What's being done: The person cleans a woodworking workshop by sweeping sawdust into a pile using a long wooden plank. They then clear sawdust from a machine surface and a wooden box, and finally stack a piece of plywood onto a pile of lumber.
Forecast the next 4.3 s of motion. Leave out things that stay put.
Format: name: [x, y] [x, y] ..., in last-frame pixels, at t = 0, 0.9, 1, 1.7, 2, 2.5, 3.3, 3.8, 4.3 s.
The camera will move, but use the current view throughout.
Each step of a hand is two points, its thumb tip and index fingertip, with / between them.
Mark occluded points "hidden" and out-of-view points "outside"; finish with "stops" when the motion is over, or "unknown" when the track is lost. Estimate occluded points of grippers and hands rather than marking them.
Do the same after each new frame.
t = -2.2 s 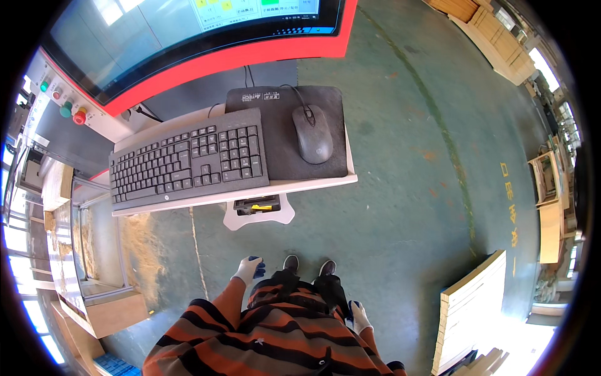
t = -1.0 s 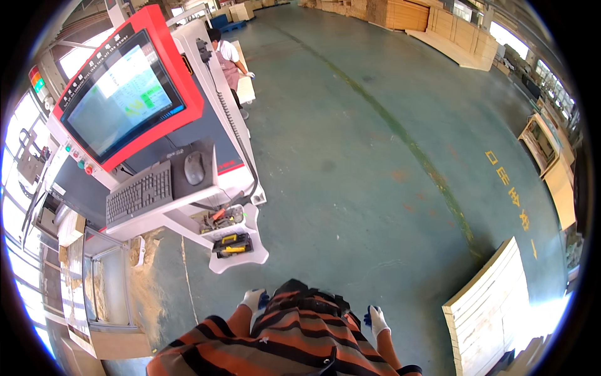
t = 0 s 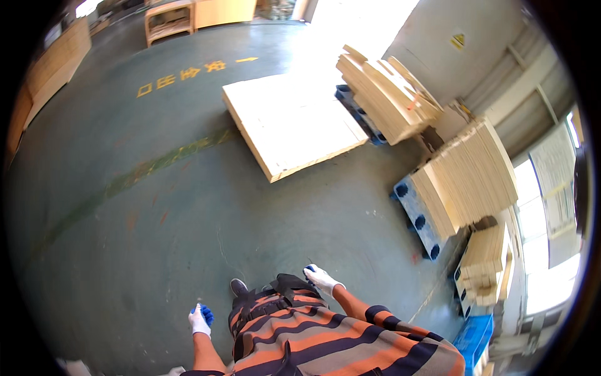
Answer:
left hand: [197, 302]/[202, 306] [286, 249]/[283, 249] [291, 245]/[287, 244] [379, 234]/[375, 235] [398, 244]/[394, 244] [420, 278]/[416, 278] [440, 330]/[439, 329] [447, 348]/[447, 346] [453, 346]/[451, 345]
right hand: [305, 270]/[305, 272] [375, 272]/[369, 276] [376, 276]/[371, 279] [380, 314]/[370, 317] [388, 322]/[378, 324] [392, 349]/[380, 350] [405, 365]/[394, 364] outside outside

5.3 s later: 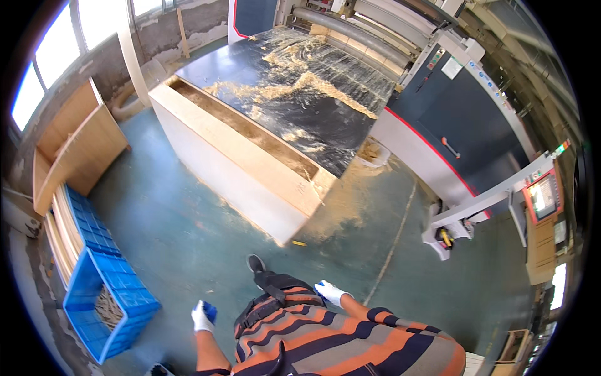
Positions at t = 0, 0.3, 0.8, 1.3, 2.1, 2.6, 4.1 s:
left hand: [199, 302]/[201, 305] [190, 313]/[196, 315] [167, 230]/[168, 233] [173, 179]/[174, 182] [178, 200]/[176, 202] [190, 193]/[187, 195] [192, 195]/[191, 197]
right hand: [314, 285]/[318, 286] [280, 255]/[285, 256] [262, 229]/[265, 234] [253, 240]/[252, 245] [259, 230]/[261, 237] [265, 240]/[267, 246] [260, 240]/[264, 246]

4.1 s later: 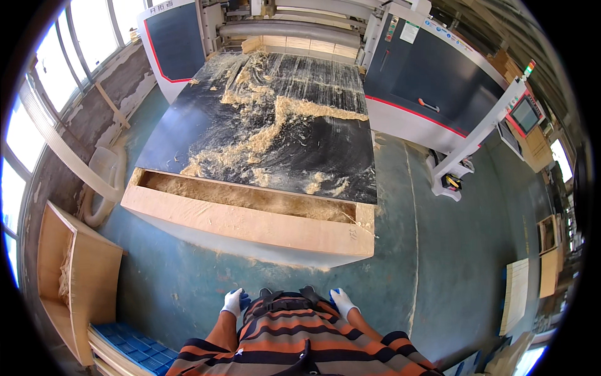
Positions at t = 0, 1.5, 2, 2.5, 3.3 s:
long narrow plywood sawdust box: [246, 224] [246, 224] [246, 224] [247, 229] [249, 237]
left hand: [242, 289]/[243, 291] [238, 277]/[243, 278] [240, 242]/[242, 253] [236, 231]/[243, 235] [238, 235]/[246, 246]
right hand: [332, 291]/[333, 292] [344, 291]/[341, 293] [359, 264]/[369, 259] [356, 257]/[363, 245] [357, 259]/[364, 245]

